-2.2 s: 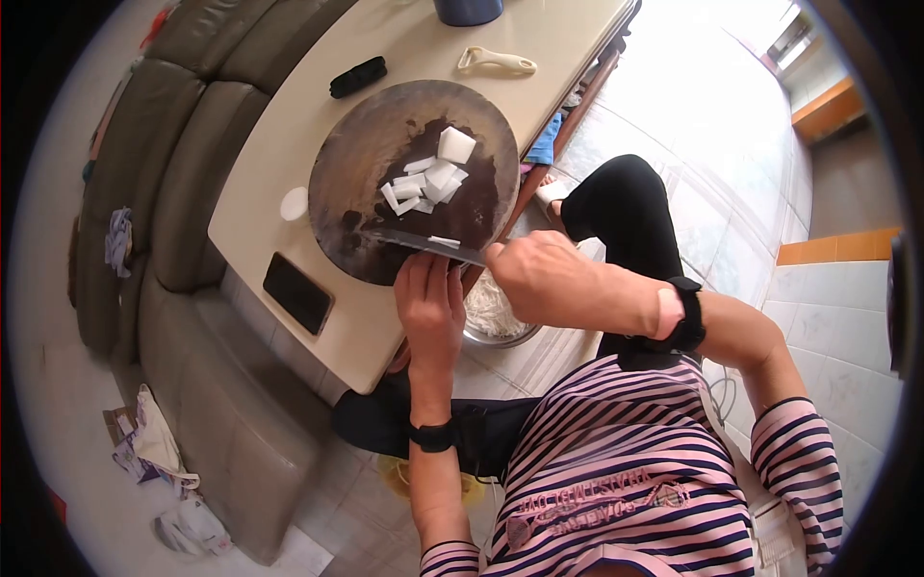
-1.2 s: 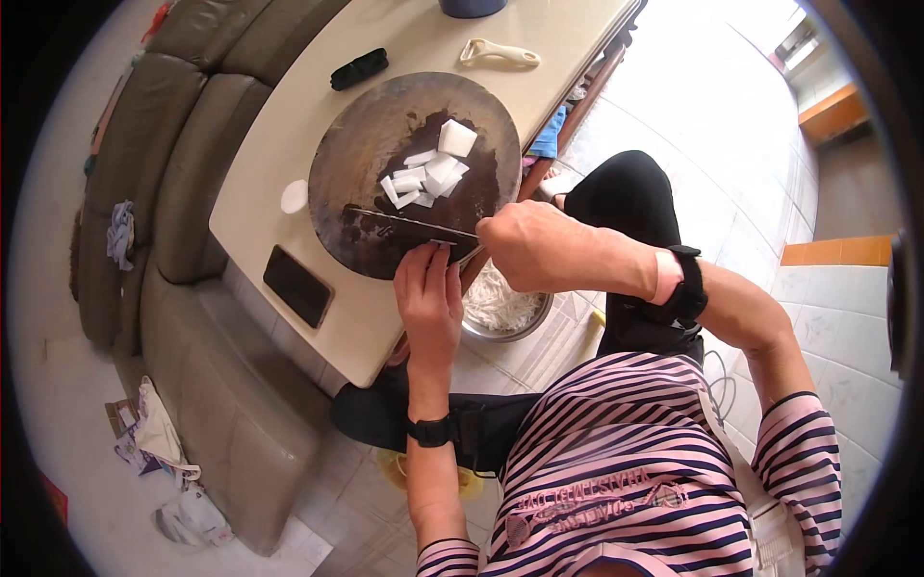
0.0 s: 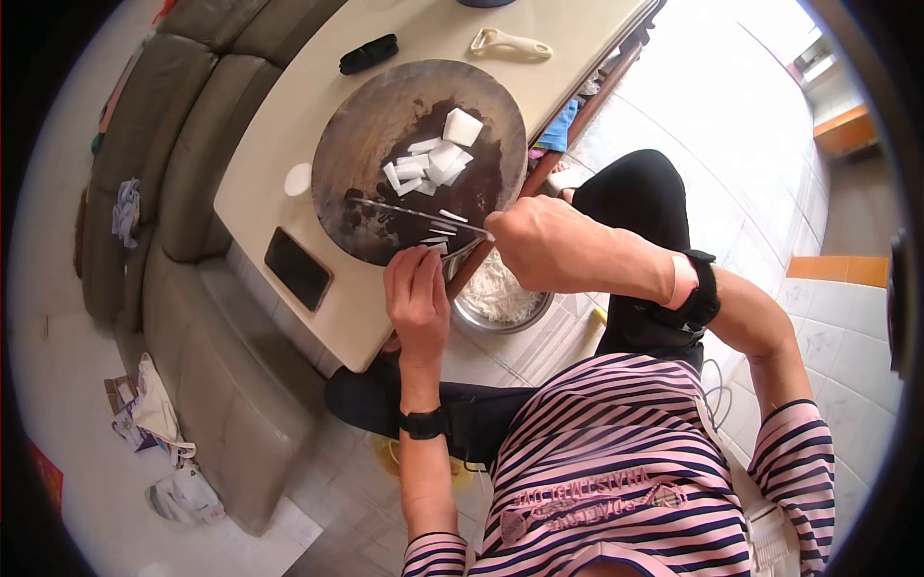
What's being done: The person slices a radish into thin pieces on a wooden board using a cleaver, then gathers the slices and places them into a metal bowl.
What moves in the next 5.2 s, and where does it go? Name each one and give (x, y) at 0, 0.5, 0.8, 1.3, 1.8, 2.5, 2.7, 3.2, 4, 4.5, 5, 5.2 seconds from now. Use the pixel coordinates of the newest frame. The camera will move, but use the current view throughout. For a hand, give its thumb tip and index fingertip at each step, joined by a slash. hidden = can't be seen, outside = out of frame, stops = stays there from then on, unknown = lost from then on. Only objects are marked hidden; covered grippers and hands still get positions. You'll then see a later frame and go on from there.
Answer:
steel cleaver with black handle: (422, 216) (427, 229) (433, 233) (438, 214) (449, 233) (437, 203) (436, 177) (440, 225) (438, 236) (439, 247) (418, 220) (425, 221)
left hand: (434, 263)/(436, 253) (438, 264)/(435, 248) (439, 262)/(437, 245) (441, 261)/(437, 240) (442, 261)/(437, 243) (428, 255)/(417, 234) (434, 262)/(428, 242) (441, 265)/(431, 239) (442, 267)/(434, 245) (445, 267)/(436, 254) (441, 269)/(435, 246) (442, 266)/(436, 243)
right hand: (520, 249)/(520, 244) (530, 250)/(497, 236) (529, 248)/(513, 236) (553, 238)/(552, 234) (557, 220)/(547, 219) (526, 217)/(532, 215) (530, 201)/(540, 202) (546, 241)/(515, 226) (553, 244)/(531, 232) (543, 255)/(531, 240) (524, 246)/(519, 244) (537, 246)/(533, 243)

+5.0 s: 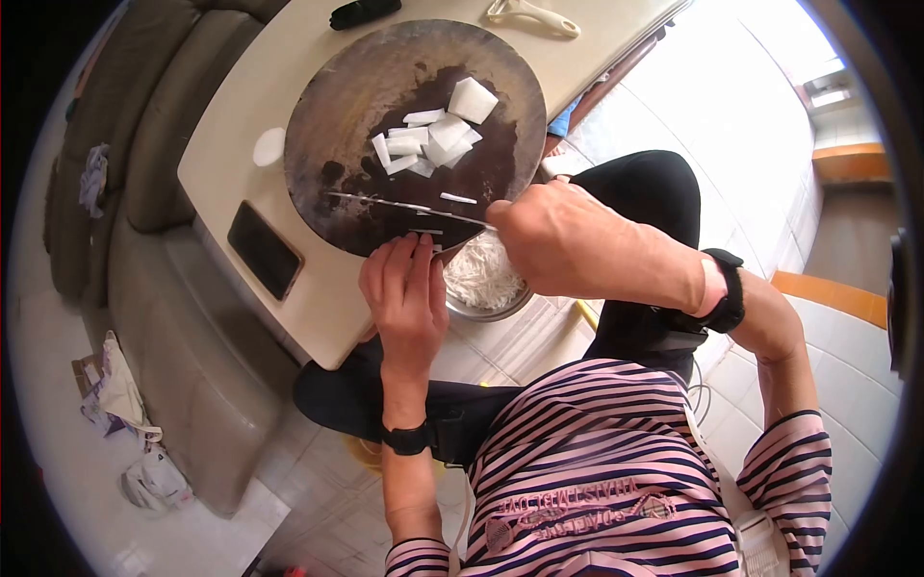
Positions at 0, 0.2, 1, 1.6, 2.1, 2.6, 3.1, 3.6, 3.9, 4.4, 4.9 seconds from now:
steel cleaver with black handle: (413, 209) (422, 212) (438, 236) (420, 246) (408, 202) (412, 219) (435, 234) (440, 248) (415, 249) (426, 212) (478, 258)
bunch of thin radish strips: (430, 238) (431, 238) (430, 244) (426, 231) (428, 252) (423, 245) (423, 239) (422, 243) (423, 246) (419, 265) (451, 296)
left hand: (433, 265)/(429, 239) (435, 263)/(430, 237) (433, 263)/(428, 242) (437, 263)/(426, 249) (437, 267)/(419, 235) (430, 253)/(426, 247) (433, 256)/(426, 251) (430, 252)/(423, 250) (433, 257)/(424, 253) (408, 283)/(391, 267) (417, 294)/(437, 264)
right hand: (538, 252)/(531, 249) (553, 255)/(549, 250) (566, 280)/(563, 270) (534, 292)/(528, 275) (526, 258)/(526, 252) (535, 268)/(538, 264) (535, 277)/(552, 283) (551, 304)/(557, 297) (513, 306)/(510, 295) (514, 279)/(535, 293) (548, 309)/(568, 328)

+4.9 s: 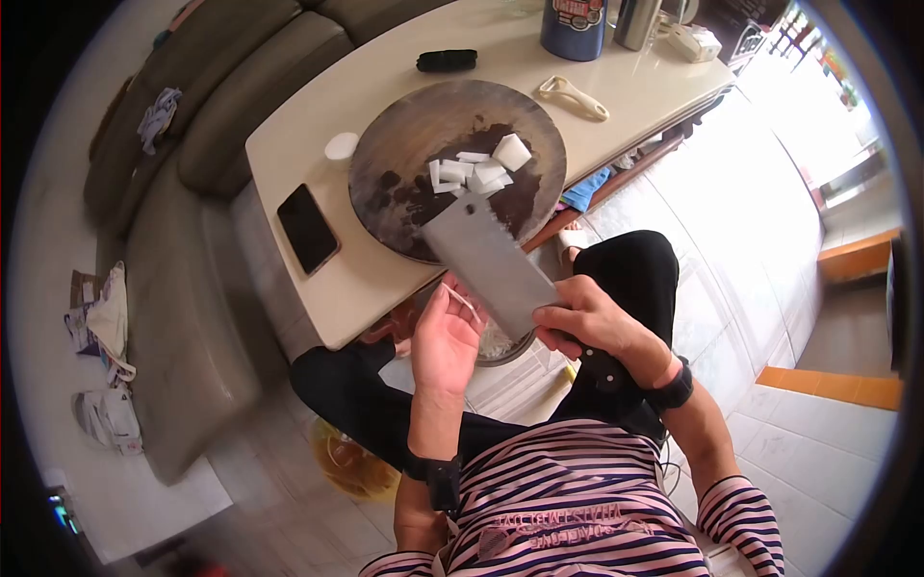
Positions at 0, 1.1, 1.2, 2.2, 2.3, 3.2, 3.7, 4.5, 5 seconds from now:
steel cleaver with black handle: (491, 264) (496, 293) (519, 297) (613, 252) (614, 252) (620, 251) (628, 242) (631, 231) (627, 231)
small white radish slice: hidden hidden hidden hidden (449, 317) (458, 320) (489, 266) (470, 210) (478, 227)
left hand: (434, 288)/(455, 270) (441, 288)/(437, 282) (451, 295)/(446, 288) (457, 311)/(455, 309) (459, 313)/(454, 309) (461, 321)/(449, 315) (474, 278)/(472, 266) (450, 225)/(450, 217) (462, 208)/(453, 184)
right hand: (538, 316)/(553, 339) (557, 339)/(568, 345) (573, 345)/(591, 366) (650, 305)/(637, 315) (649, 306)/(636, 314) (653, 307)/(644, 317) (659, 299)/(652, 310) (664, 285)/(654, 294) (662, 285)/(654, 294)

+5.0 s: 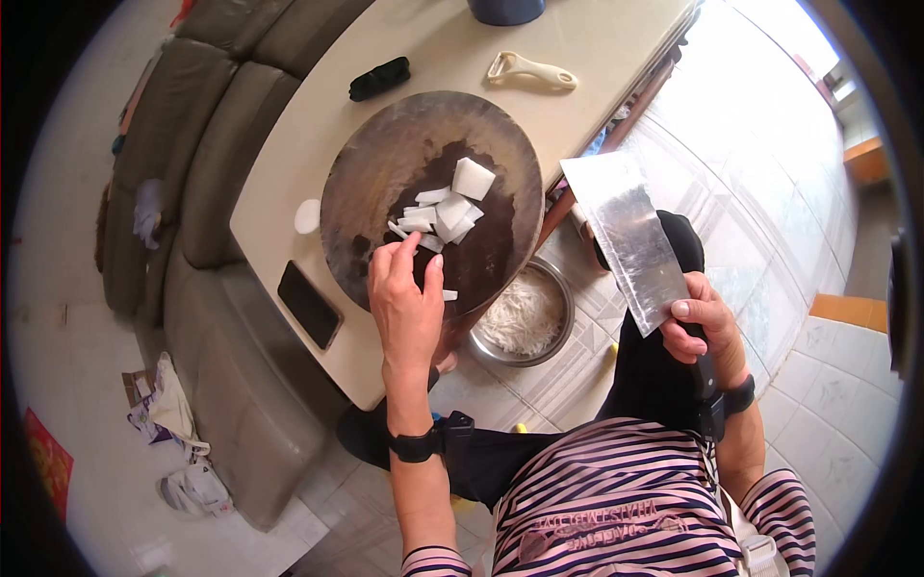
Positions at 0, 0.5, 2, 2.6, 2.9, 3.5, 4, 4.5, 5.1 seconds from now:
steel cleaver with black handle: (627, 241) (623, 243) hidden (628, 240) (630, 238) (628, 238) (628, 238) (623, 242) (537, 282)
wide translucent radish slice: (432, 244) (434, 254) (448, 288) stops
narrow white radish slice: (397, 229) (397, 229) (397, 229) (399, 232) (382, 243) (442, 310) (446, 309) (441, 310) hidden
left hand: (435, 262)/(418, 238) (444, 261)/(418, 255) (432, 292)/(435, 283) (407, 242)/(392, 211) (381, 246)/(377, 237) (434, 317)/(438, 311) (436, 308)/(430, 302) (447, 326)/(437, 314) (463, 319)/(448, 298)

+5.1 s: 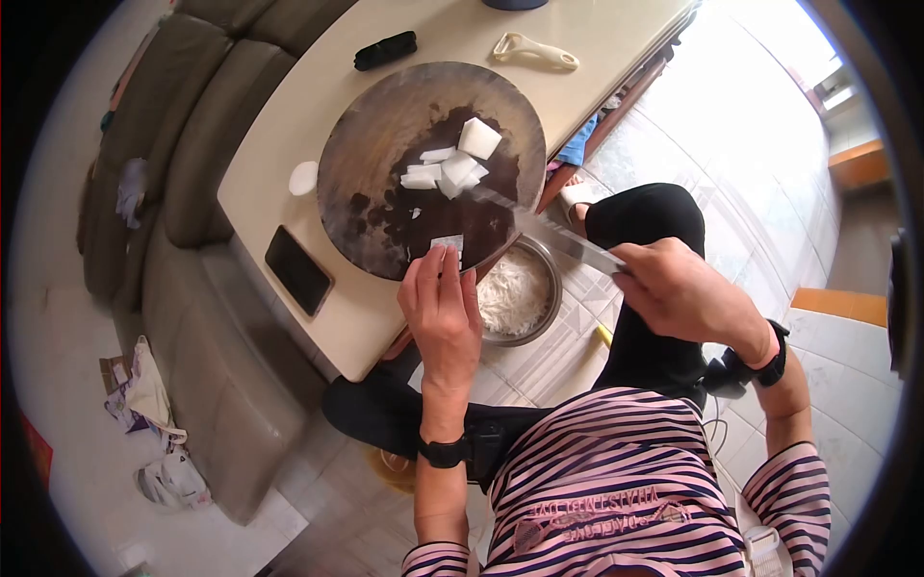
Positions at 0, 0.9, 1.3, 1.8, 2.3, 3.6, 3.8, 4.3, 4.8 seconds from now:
steel cleaver with black handle: (546, 231) (429, 253) (417, 258) (415, 246) (412, 242) (433, 256) (436, 257) (429, 251) (437, 258)
right hand: (618, 278)/(630, 285) (530, 268)/(526, 254) (519, 275)/(515, 262) (515, 270)/(513, 259) (512, 268)/(512, 256) (542, 277)/(538, 266) (539, 276)/(536, 265) (538, 273)/(531, 260) (547, 275)/(538, 263)

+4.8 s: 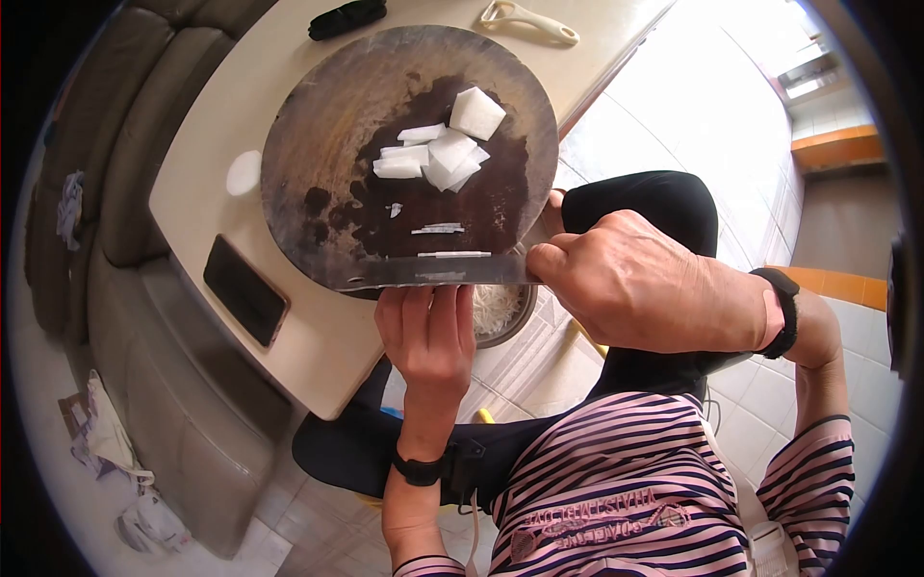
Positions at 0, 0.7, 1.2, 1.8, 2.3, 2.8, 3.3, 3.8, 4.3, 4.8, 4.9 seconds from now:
steel cleaver with black handle: (436, 271) (429, 280) (393, 268) (393, 271) (388, 278) (392, 293) (407, 288) (406, 284) (403, 281) (401, 236) (394, 258)
left hand: (466, 285)/(450, 278) (460, 290)/(452, 277) (461, 290)/(454, 278) (460, 289)/(452, 279) (459, 290)/(450, 280) (455, 292)/(450, 281) (459, 291)/(451, 278) (456, 290)/(451, 276) (454, 290)/(450, 275) (444, 296)/(445, 285) (443, 294)/(443, 283)
right hand: (580, 288)/(571, 274) (570, 302)/(566, 287) (527, 295)/(532, 279) (526, 294)/(527, 281) (528, 293)/(529, 280) (527, 301)/(529, 291) (551, 287)/(546, 276) (547, 279)/(547, 271) (538, 270)/(539, 262) (529, 242)/(545, 242) (540, 258)/(548, 254)

